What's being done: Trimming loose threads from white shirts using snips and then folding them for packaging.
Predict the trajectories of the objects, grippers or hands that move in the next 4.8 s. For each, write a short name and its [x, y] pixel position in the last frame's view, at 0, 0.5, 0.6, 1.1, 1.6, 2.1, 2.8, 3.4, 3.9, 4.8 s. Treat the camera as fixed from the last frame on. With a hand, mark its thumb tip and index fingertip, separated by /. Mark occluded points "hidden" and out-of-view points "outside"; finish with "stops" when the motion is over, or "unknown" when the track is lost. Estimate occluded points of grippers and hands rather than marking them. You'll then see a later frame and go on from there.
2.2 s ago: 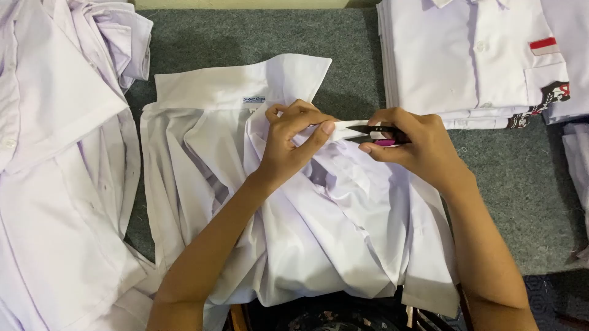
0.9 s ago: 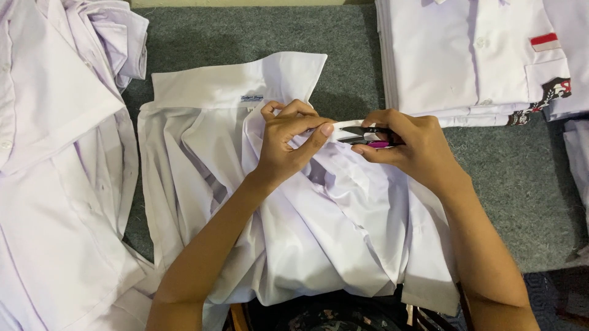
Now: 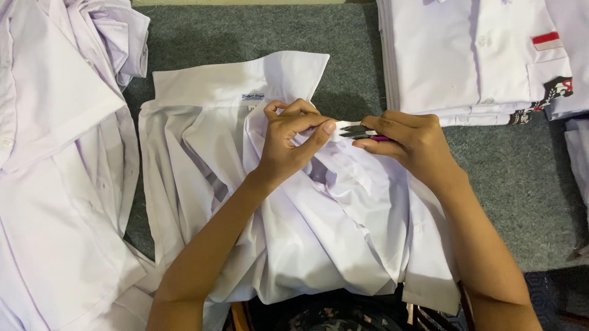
unbuttoned white collared shirt: [294, 197] [295, 197] [295, 196] [295, 196] [296, 197] [296, 197] [299, 196] [293, 192] [288, 188] [274, 188]
pink and black thread snips: [369, 133] [369, 132] [369, 132] [370, 131] [386, 125] [396, 99] [392, 118] [402, 129] [395, 143] [400, 112]
left hand: [333, 126]/[337, 129] [334, 127]/[336, 128] [333, 126]/[337, 129] [333, 125]/[337, 128] [335, 126]/[339, 128] [338, 129]/[342, 128] [318, 108]/[317, 112] [266, 78]/[267, 91] [212, 55]/[218, 66] [119, 48]/[135, 56]
right hand: [357, 139]/[359, 124] [355, 137]/[356, 124] [354, 137]/[358, 124] [355, 136]/[358, 126] [362, 124]/[367, 117] [363, 116]/[372, 95] [369, 128]/[368, 123] [386, 146]/[384, 144] [389, 159]/[373, 148] [390, 124]/[391, 128]

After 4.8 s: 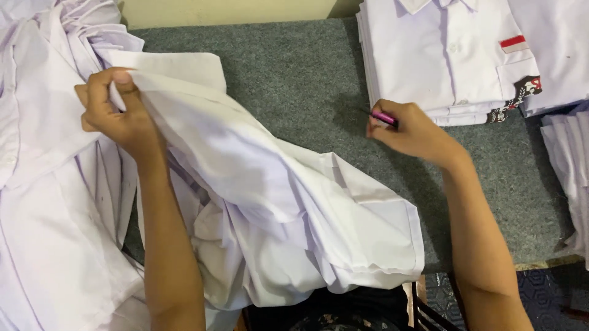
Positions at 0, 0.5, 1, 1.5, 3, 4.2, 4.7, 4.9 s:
unbuttoned white collared shirt: [267, 195] [265, 195] [282, 190] [289, 192] [275, 200] [265, 194] stops
pink and black thread snips: [382, 118] [364, 134] [455, 105] [463, 108] [398, 156] [405, 143] [388, 162] [386, 161]
left hand: [117, 72]/[132, 78] [122, 73]/[137, 83] [135, 71]/[152, 84] [125, 89]/[140, 101] [357, 204]/[355, 175] [338, 160]/[332, 163] [339, 165]/[338, 157] [338, 166]/[338, 160]
right hand: [373, 129]/[374, 133] [354, 155]/[362, 146] [427, 130]/[450, 119] [455, 142]/[457, 125] [376, 179]/[361, 167] [388, 161]/[379, 135] [349, 168]/[349, 161] [348, 169]/[350, 161]

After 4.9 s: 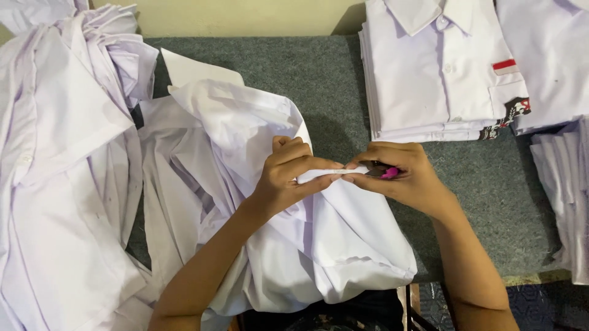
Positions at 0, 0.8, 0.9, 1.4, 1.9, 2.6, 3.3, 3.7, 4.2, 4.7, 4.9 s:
pink and black thread snips: [383, 170] [387, 158] [393, 156] [361, 170] [380, 155] [371, 161] [369, 166] [368, 167] [369, 167] [375, 163] [367, 169]
left hand: [338, 173]/[338, 168] [337, 169]/[334, 165] [338, 170]/[334, 168] [337, 170]/[330, 168] [331, 168]/[326, 165] [331, 167]/[326, 163] [330, 171]/[329, 166] stops
right hand: [347, 176]/[349, 169] [350, 166]/[350, 160] [353, 162]/[354, 155] [338, 168]/[335, 165] [347, 155]/[345, 149] [340, 162]/[340, 154] [354, 176]/[355, 159] [352, 177]/[354, 165] [351, 176]/[352, 165] [357, 172]/[357, 162] [352, 177]/[351, 163]

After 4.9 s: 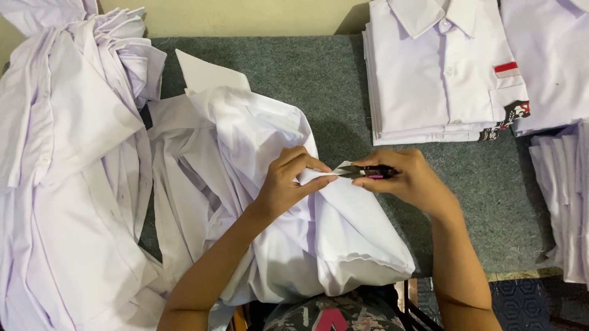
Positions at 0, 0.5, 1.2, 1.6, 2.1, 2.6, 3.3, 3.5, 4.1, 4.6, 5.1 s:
pink and black thread snips: [368, 172] [361, 172] [362, 174] [364, 174] [365, 175] [378, 166] [360, 172] [360, 170] [363, 171] [379, 156] [384, 154]
left hand: [333, 174]/[330, 172] [332, 173]/[324, 171] [329, 177]/[311, 165] [331, 178]/[310, 174] [331, 177]/[311, 177] [331, 179]/[312, 177] [331, 174]/[306, 171] [330, 174]/[306, 171] stops
right hand: [353, 180]/[353, 165] [349, 177]/[350, 168] [348, 179]/[350, 171] [351, 180]/[353, 171] [352, 182]/[353, 175] [357, 175]/[360, 158] [347, 180]/[349, 169] [346, 177]/[348, 168] [348, 178]/[350, 172] [361, 161]/[362, 147] [353, 159]/[356, 157]

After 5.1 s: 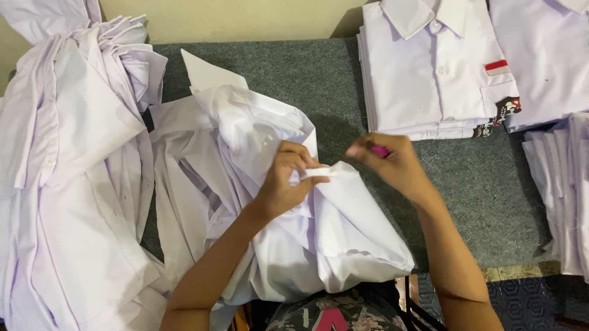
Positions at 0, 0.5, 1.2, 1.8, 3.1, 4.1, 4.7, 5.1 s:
unbuttoned white collared shirt: [269, 194] [269, 199] [297, 208] [300, 210] [307, 139] [315, 160] [318, 164] [314, 161]
pink and black thread snips: [378, 150] [367, 151] [502, 152] [558, 168] hidden [420, 210] [496, 210] [535, 200]
left hand: [329, 174]/[303, 172] [278, 148]/[253, 139] [245, 168]/[243, 158] [183, 187]/[147, 179] [189, 22]/[137, 3] [366, 288]/[358, 242] [363, 305]/[376, 287] [371, 240]/[373, 205]
right hand: [348, 155]/[352, 154] [347, 164]/[363, 173] [472, 156]/[495, 178] [533, 167]/[540, 185] [384, 27]/[417, 26] [397, 217]/[415, 214] [469, 204]/[500, 224] [502, 196]/[503, 194]

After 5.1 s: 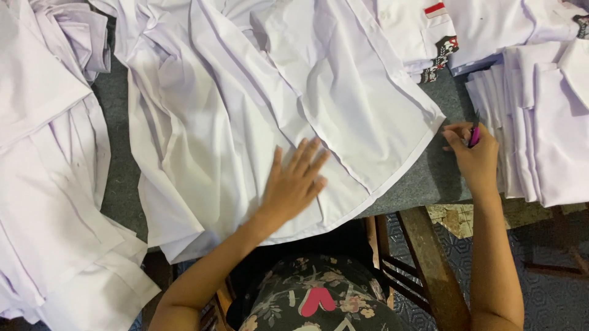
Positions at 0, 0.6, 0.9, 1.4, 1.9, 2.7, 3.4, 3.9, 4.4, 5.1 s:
pink and black thread snips: [475, 132] [384, 145] [331, 141] [371, 104] [381, 116] [363, 134] [358, 141] [280, 176] [221, 208] [257, 190]
left hand: [328, 183]/[327, 149] [232, 153]/[212, 133] [229, 157]/[218, 170] [213, 118]/[203, 125] [240, 136]/[238, 136] [343, 233]/[356, 208] [329, 226]/[338, 220] [272, 251]/[288, 240] [152, 238]/[157, 247] [168, 220]/[167, 201]
right hand: [447, 133]/[449, 132] [360, 148]/[374, 148] [325, 150]/[339, 143] [372, 111]/[378, 104] [361, 119]/[375, 118] [340, 139]/[347, 145] [338, 146]/[349, 150] [280, 181]/[269, 181] [223, 208]/[211, 206] [235, 195]/[235, 196]

